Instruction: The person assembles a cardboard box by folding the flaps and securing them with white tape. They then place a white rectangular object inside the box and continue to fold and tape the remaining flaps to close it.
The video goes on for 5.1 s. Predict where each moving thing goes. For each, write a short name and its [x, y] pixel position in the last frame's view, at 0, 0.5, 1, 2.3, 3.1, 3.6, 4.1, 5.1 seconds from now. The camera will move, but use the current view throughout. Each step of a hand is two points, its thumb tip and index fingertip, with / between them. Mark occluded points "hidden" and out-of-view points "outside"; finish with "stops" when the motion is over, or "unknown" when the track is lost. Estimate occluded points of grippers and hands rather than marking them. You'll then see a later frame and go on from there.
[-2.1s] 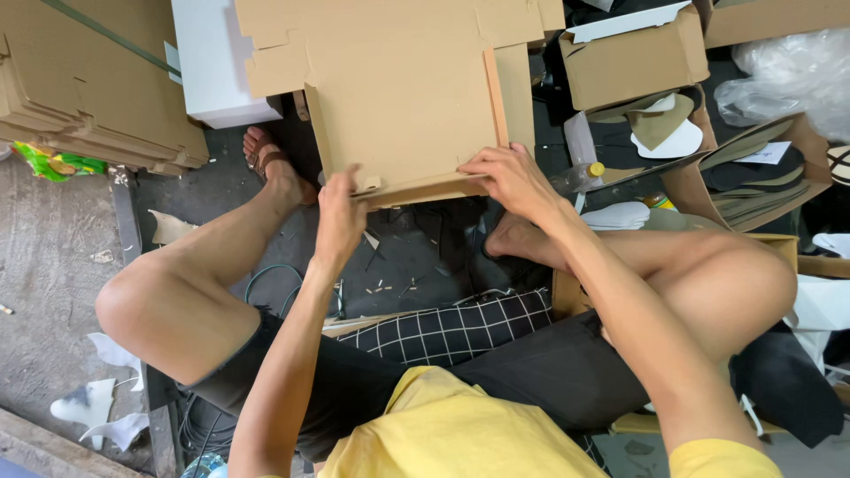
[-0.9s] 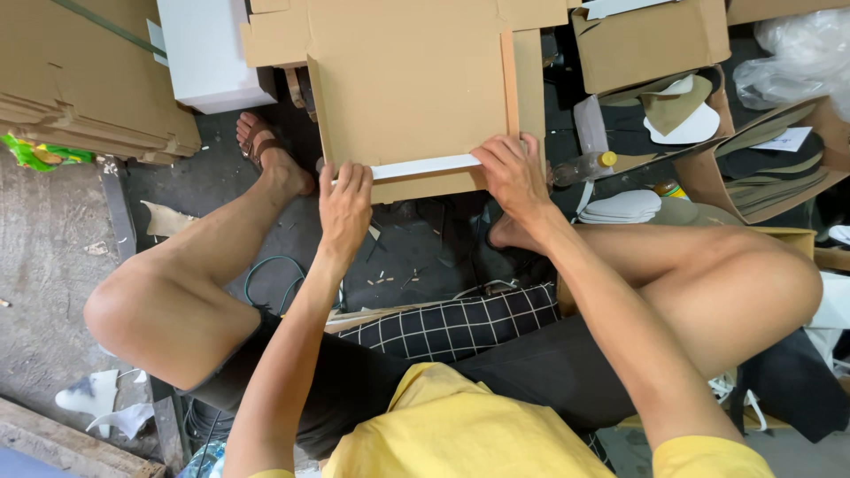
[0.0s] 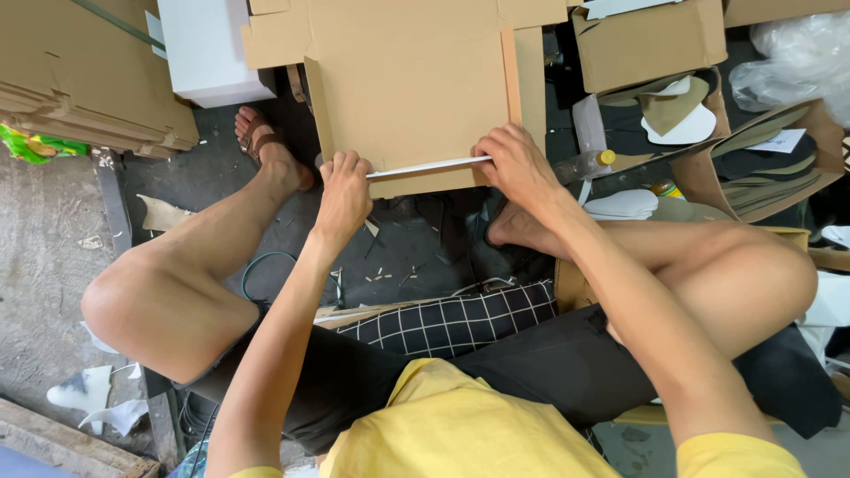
brown and white folding cardboard shoebox: [409, 69] [411, 71] [416, 60] [391, 63] [432, 56] [431, 55] [423, 45] [419, 24]
left hand: [370, 183]/[368, 178] [373, 185]/[367, 181] [372, 179]/[370, 163] [403, 147]/[384, 112] [389, 130]/[402, 65] [352, 110]/[326, 51] [227, 45]/[233, 52] [360, 2]/outside
right hand: [476, 164]/[481, 158] [476, 166]/[485, 157] [470, 192]/[459, 194] [443, 92]/[450, 94] [459, 97]/[488, 67] [519, 70]/[526, 31] outside outside

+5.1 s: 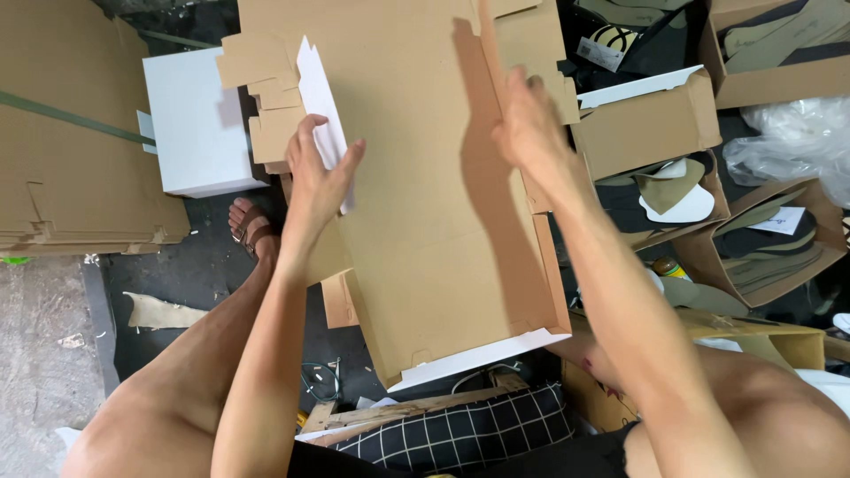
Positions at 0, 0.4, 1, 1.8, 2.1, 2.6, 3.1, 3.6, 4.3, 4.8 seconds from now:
brown and white folding cardboard shoebox: [418, 153] [417, 169] [415, 168] [418, 173] [422, 173] [419, 165] [401, 170] [402, 183] [412, 203] [450, 192]
left hand: [359, 146]/[328, 124] [423, 167]/[363, 115] [244, 97]/[262, 77] [299, 246]/[312, 185] [291, 247]/[308, 222] [266, 123]/[228, 110] [243, 41]/[215, 37] [324, 78]/[302, 42] [249, 170]/[236, 173] [221, 242]/[192, 193]
right hand: [506, 126]/[520, 84] [432, 155]/[450, 109] [513, 43]/[533, 19] [562, 154]/[533, 106] [552, 155]/[541, 148] [526, 78]/[543, 55] unknown

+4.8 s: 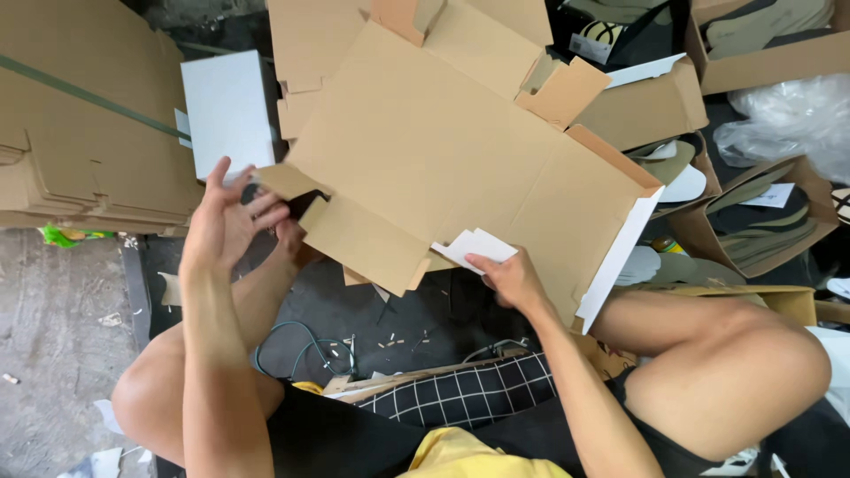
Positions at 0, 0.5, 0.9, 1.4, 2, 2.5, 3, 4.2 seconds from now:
brown and white folding cardboard shoebox: [452, 159] [463, 145] [458, 144] [456, 147] [460, 142] [457, 145] [459, 157] [447, 168]
left hand: [255, 194]/[230, 157] [312, 190]/[307, 181] [380, 237]/[382, 232] [417, 241]/[422, 238] [408, 241]/[416, 243] [413, 241]/[420, 246] [422, 250]/[415, 259] [473, 244]/[473, 231]
right hand: [466, 265]/[479, 274] [498, 236]/[504, 235] [474, 240]/[473, 221] [486, 239]/[477, 226] [480, 229]/[475, 232] [464, 241]/[458, 238] [457, 245]/[452, 245] [500, 267]/[524, 253]

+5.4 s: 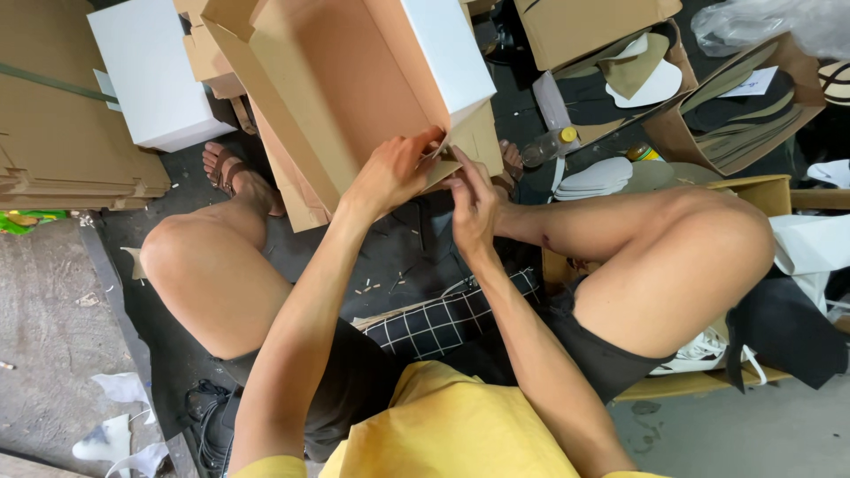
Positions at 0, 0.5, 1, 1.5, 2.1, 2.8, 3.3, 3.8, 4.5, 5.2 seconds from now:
brown and white folding cardboard shoebox: [356, 86] [367, 90] [369, 88] [370, 97] [353, 100] [341, 105] [335, 104] [331, 107] [331, 107] [327, 90]
left hand: [436, 167]/[448, 147] [434, 166]/[444, 150] [435, 172]/[443, 151] [369, 181]/[380, 144] [355, 223]/[364, 215] [356, 216]/[359, 213] [356, 223]/[360, 217] [354, 221]/[366, 210] [358, 227]/[367, 207] [360, 211]/[362, 202]
right hand: [457, 173]/[454, 147] [449, 165]/[448, 150] [440, 159]/[446, 153] [400, 221]/[399, 221] [361, 223]/[368, 228] [377, 227]/[380, 228] [366, 223]/[367, 222] [363, 213]/[369, 213] [367, 213]/[372, 205] [400, 166]/[437, 126]

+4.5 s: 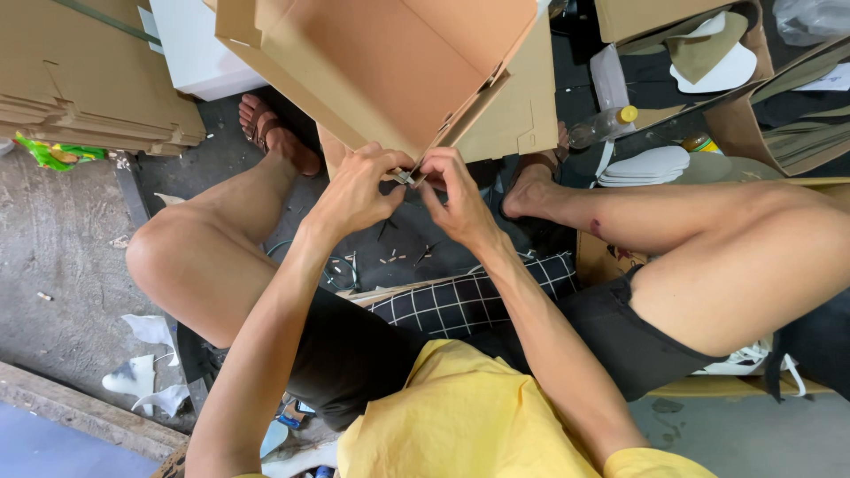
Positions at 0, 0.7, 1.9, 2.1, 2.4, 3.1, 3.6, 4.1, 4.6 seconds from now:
brown and white folding cardboard shoebox: [392, 60] [387, 41] [395, 40] [393, 46] [396, 48] [413, 60] [420, 65] [415, 66] [425, 71]
left hand: [405, 192]/[416, 171] [406, 176]/[409, 167] [457, 157]/[476, 112] [456, 156]/[472, 104] [457, 158]/[478, 98] [457, 161]/[469, 95] [457, 164]/[464, 95] [458, 156]/[465, 98] [456, 156]/[458, 92]
right hand: [416, 178]/[422, 169] [459, 130]/[501, 90] [502, 128]/[503, 95] [503, 124]/[504, 96] [507, 131]/[506, 108] [506, 134]/[498, 126] [507, 136]/[502, 133] [505, 123]/[498, 94] [506, 130]/[502, 111]

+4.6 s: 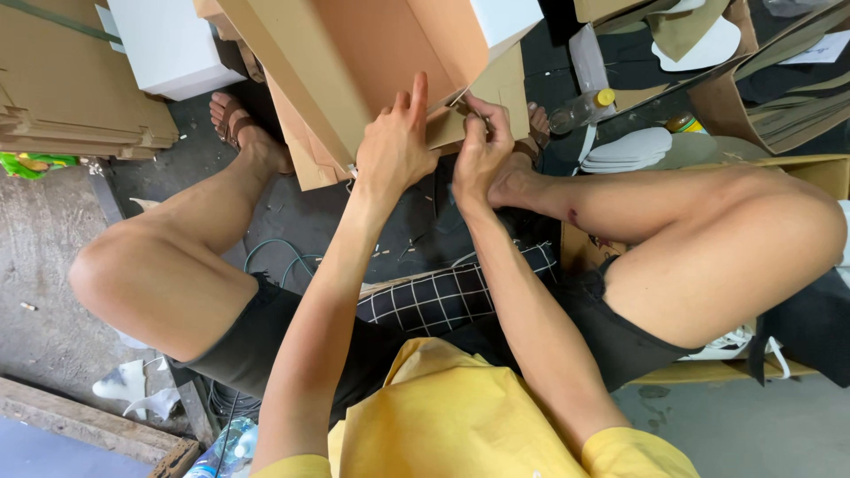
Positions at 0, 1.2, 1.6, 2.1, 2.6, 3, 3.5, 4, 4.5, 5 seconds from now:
brown and white folding cardboard shoebox: [385, 60] [379, 53] [381, 50] [383, 48] [327, 43] [317, 39] [313, 42] [303, 36] [291, 37] [282, 41]
left hand: [424, 148]/[422, 80] [423, 147]/[456, 94] [423, 140]/[461, 88] [417, 138]/[465, 83] [448, 101]/[460, 59] [437, 39]/[443, 48] [426, 17]/[427, 24] [398, 139]/[398, 109] [394, 145]/[405, 149] [390, 141]/[405, 147]
right hand: [474, 119]/[468, 99] [479, 118]/[476, 93] [476, 108]/[472, 91] [462, 93]/[467, 88] [449, 92]/[449, 82] [447, 62]/[443, 60] [442, 59]/[440, 66] [440, 131]/[449, 119] [402, 137]/[410, 120] [420, 129]/[418, 112]

